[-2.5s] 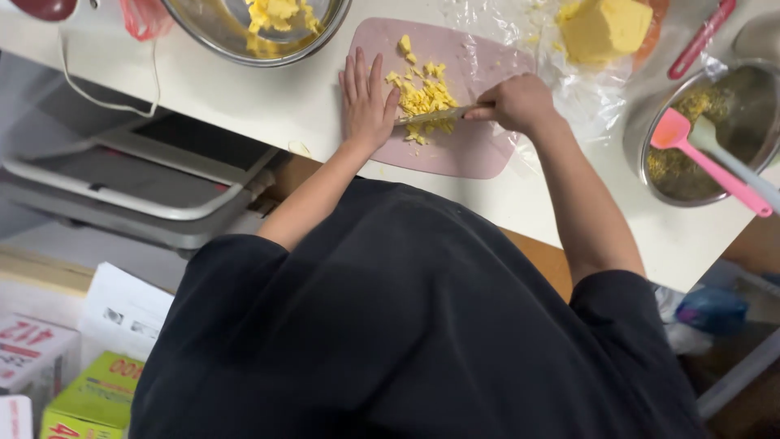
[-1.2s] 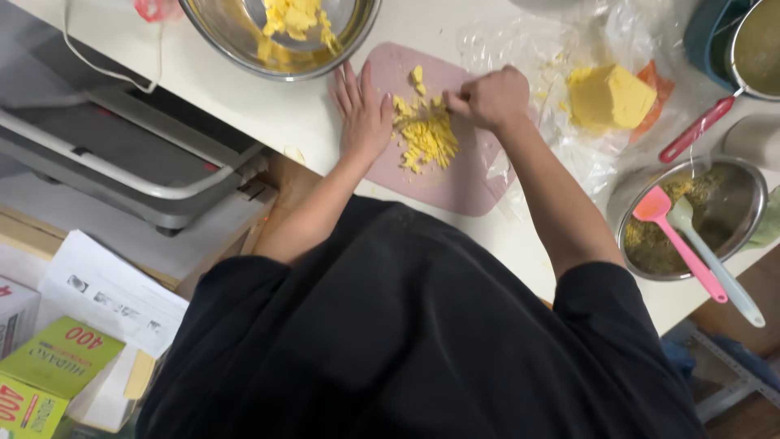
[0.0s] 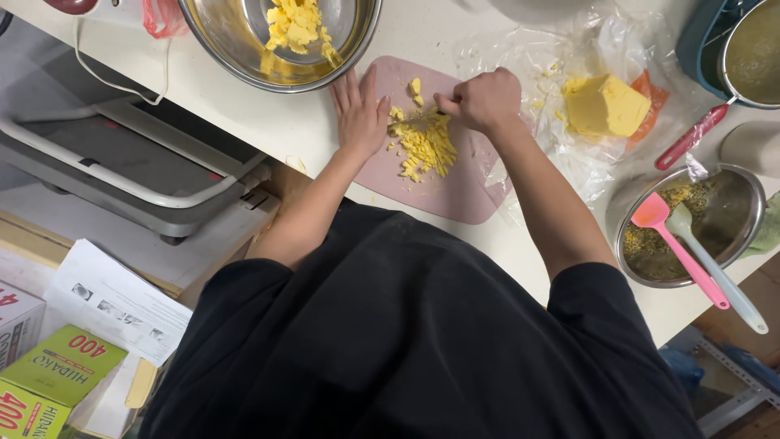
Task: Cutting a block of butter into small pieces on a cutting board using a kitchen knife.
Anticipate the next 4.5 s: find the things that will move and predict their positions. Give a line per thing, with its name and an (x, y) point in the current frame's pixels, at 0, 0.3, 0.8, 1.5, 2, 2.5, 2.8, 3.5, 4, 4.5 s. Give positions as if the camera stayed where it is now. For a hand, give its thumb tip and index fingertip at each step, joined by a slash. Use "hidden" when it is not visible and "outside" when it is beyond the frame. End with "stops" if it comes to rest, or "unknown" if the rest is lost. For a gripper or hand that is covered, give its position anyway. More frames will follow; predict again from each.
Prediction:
kitchen knife with wooden handle: (427, 115) (425, 116) (426, 111) (426, 111) (421, 155) (402, 152) (395, 146) (390, 138) (388, 140) (389, 145)
left hand: (387, 98)/(369, 64) (387, 103)/(369, 68) (389, 109)/(370, 75) (385, 114)/(370, 82) (390, 124)/(385, 92) (388, 108)/(390, 70) (385, 103)/(387, 62) (385, 94)/(391, 55) (388, 96)/(399, 58) (384, 96)/(392, 57)
right hand: (440, 96)/(464, 106) (439, 99)/(463, 107) (436, 105)/(460, 112) (438, 98)/(460, 99) (440, 151)/(456, 163) (422, 150)/(434, 167) (414, 142)/(425, 162) (406, 139)/(414, 160) (406, 140)/(413, 160) (404, 146)/(412, 165)

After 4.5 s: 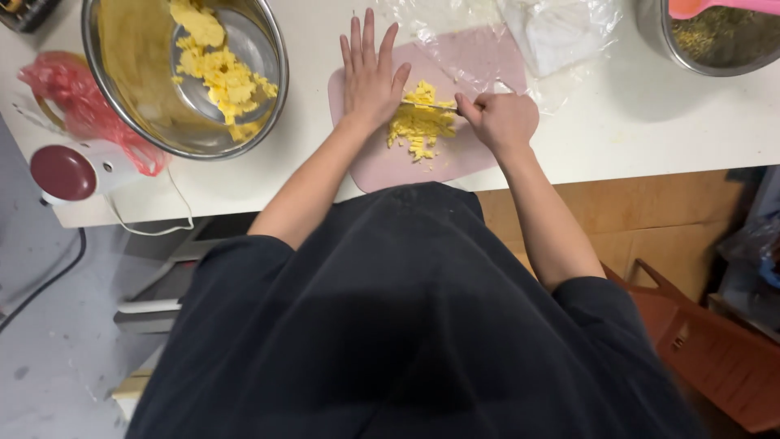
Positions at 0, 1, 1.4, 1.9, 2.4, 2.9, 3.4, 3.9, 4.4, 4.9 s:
kitchen knife with wooden handle: (440, 107) (435, 118) (435, 125) (436, 122) (432, 73) (437, 60) (441, 67) (446, 72) stops
left hand: (407, 67)/(389, 25) (400, 80)/(378, 38) (398, 95)/(378, 55) (402, 96)/(385, 58) (398, 89)/(372, 65) (414, 88)/(382, 67) (415, 90)/(386, 66) (417, 92)/(390, 65) (420, 91)/(396, 62) (422, 95)/(397, 63)
right hand: (456, 96)/(474, 108) (454, 109)/(474, 120) (451, 120)/(471, 130) (454, 116)/(479, 120) (438, 35)/(468, 34) (440, 25)/(460, 19) (445, 32)/(469, 25) (454, 36)/(475, 36) (458, 37)/(479, 38) (463, 43)/(481, 46)

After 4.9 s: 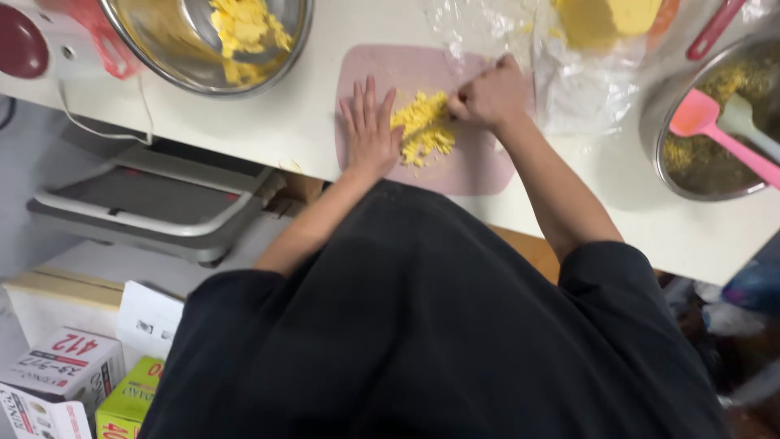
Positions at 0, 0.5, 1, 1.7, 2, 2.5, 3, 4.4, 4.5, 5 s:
kitchen knife with wooden handle: (434, 121) (435, 122) (435, 136) (427, 146) (425, 152) (427, 164) (431, 156) stops
left hand: (403, 129)/(391, 91) (401, 131)/(390, 92) (401, 137)/(393, 96) (393, 134)/(389, 94) (390, 132)/(390, 94) (397, 138)/(400, 100) (402, 134)/(404, 96) (405, 123)/(406, 85) stops
right hand: (456, 99)/(471, 108) (458, 101)/(472, 111) (462, 114)/(469, 126) (454, 126)/(465, 141) (455, 134)/(465, 153) (453, 152)/(456, 170) (459, 142)/(463, 160) stops

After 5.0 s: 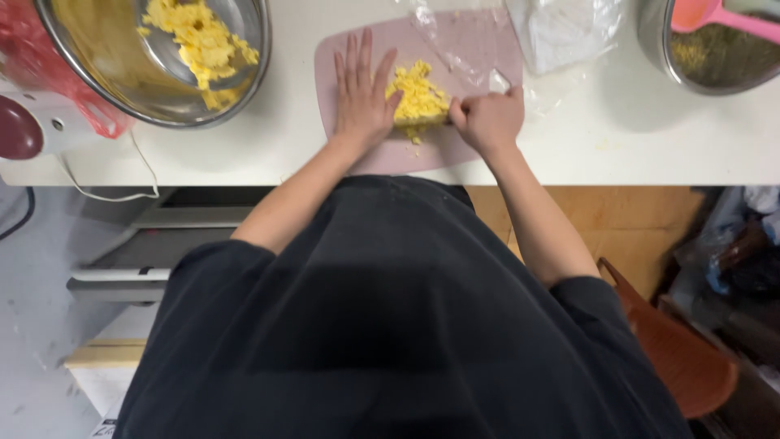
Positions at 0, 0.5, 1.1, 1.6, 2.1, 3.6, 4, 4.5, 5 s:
left hand: (401, 91)/(390, 49) (412, 82)/(403, 36) (425, 77)/(422, 31) (426, 59)/(421, 15) (428, 54)/(423, 2) (427, 48)/outside (425, 49)/outside (412, 58)/(400, 14) (398, 68)/(382, 28)
right hand: (457, 96)/(466, 115) (456, 93)/(465, 113) (447, 121)/(467, 132) (450, 122)/(461, 137) (451, 120)/(464, 136) (449, 119)/(461, 132) (444, 122)/(460, 137) (439, 127)/(455, 136) (434, 136)/(452, 140)

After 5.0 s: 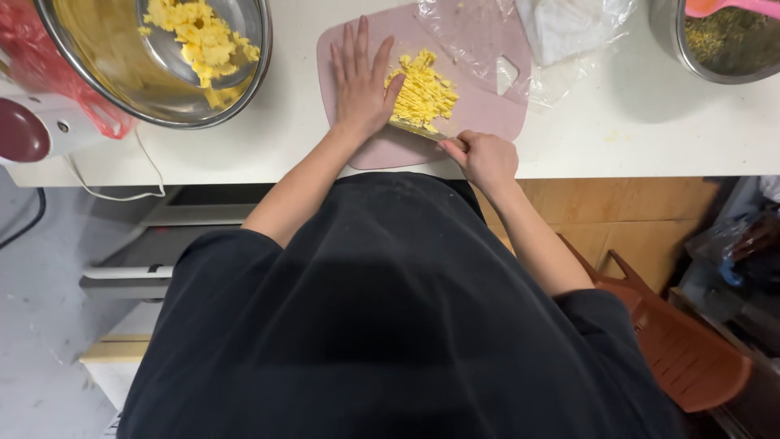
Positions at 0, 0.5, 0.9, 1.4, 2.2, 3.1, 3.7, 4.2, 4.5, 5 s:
kitchen knife with wooden handle: (424, 133) (422, 131) (427, 119) (429, 112) (429, 96) (446, 82) (443, 117) (452, 127) (453, 133) (466, 134)
left hand: (402, 78)/(385, 39) (411, 72)/(399, 29) (411, 63)/(399, 21) (406, 57)/(390, 17) (412, 48)/(394, 4) (443, 152)/(450, 118) (444, 174)/(450, 141) (441, 142)/(440, 104) (436, 128)/(434, 90) (400, 94)/(396, 66)
right hand: (440, 146)/(459, 149) (442, 139)/(458, 143) (443, 132)/(460, 138) (444, 119)/(465, 124) (446, 103)/(471, 104) (479, 118)/(462, 149) (475, 142)/(459, 172) (485, 150)/(473, 181) (489, 154)/(477, 185) (501, 157)/(488, 188)

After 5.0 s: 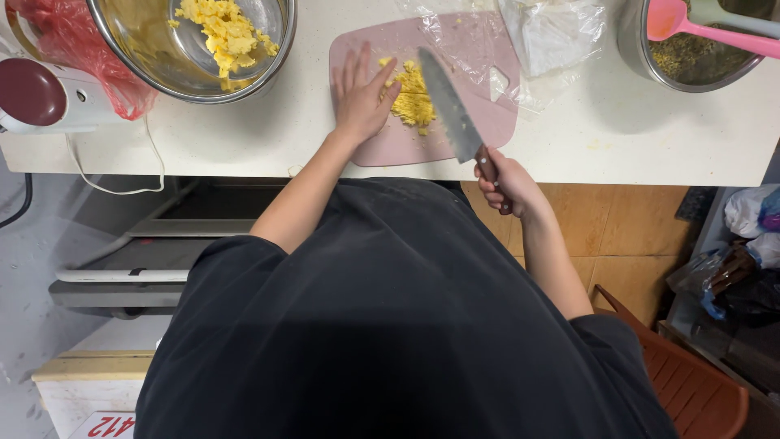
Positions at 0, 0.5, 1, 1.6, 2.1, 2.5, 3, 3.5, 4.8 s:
kitchen knife with wooden handle: (459, 124) (458, 115) (458, 115) (424, 117) (433, 124) (461, 149) (473, 159) (467, 153) (456, 134)
pile of chopped butter pieces: (413, 95) (413, 95) (413, 95) (413, 95) (413, 95) (413, 95) (413, 95) (426, 98) (433, 100)
left hand: (400, 88)/(397, 65) (412, 123)/(418, 99) (405, 123)/(404, 119) (451, 149)/(455, 119) (429, 124)/(428, 96) (411, 107)/(407, 82) (405, 111)/(404, 117) (422, 77)/(422, 99) (421, 91)/(409, 63)
right hand: (490, 147)/(479, 176) (489, 140)/(477, 167) (487, 137)/(476, 164) (443, 152)/(457, 145) (451, 160)/(467, 150) (478, 193)/(492, 184) (484, 201)/(484, 194) (478, 194)/(479, 185) (468, 162)/(464, 165)

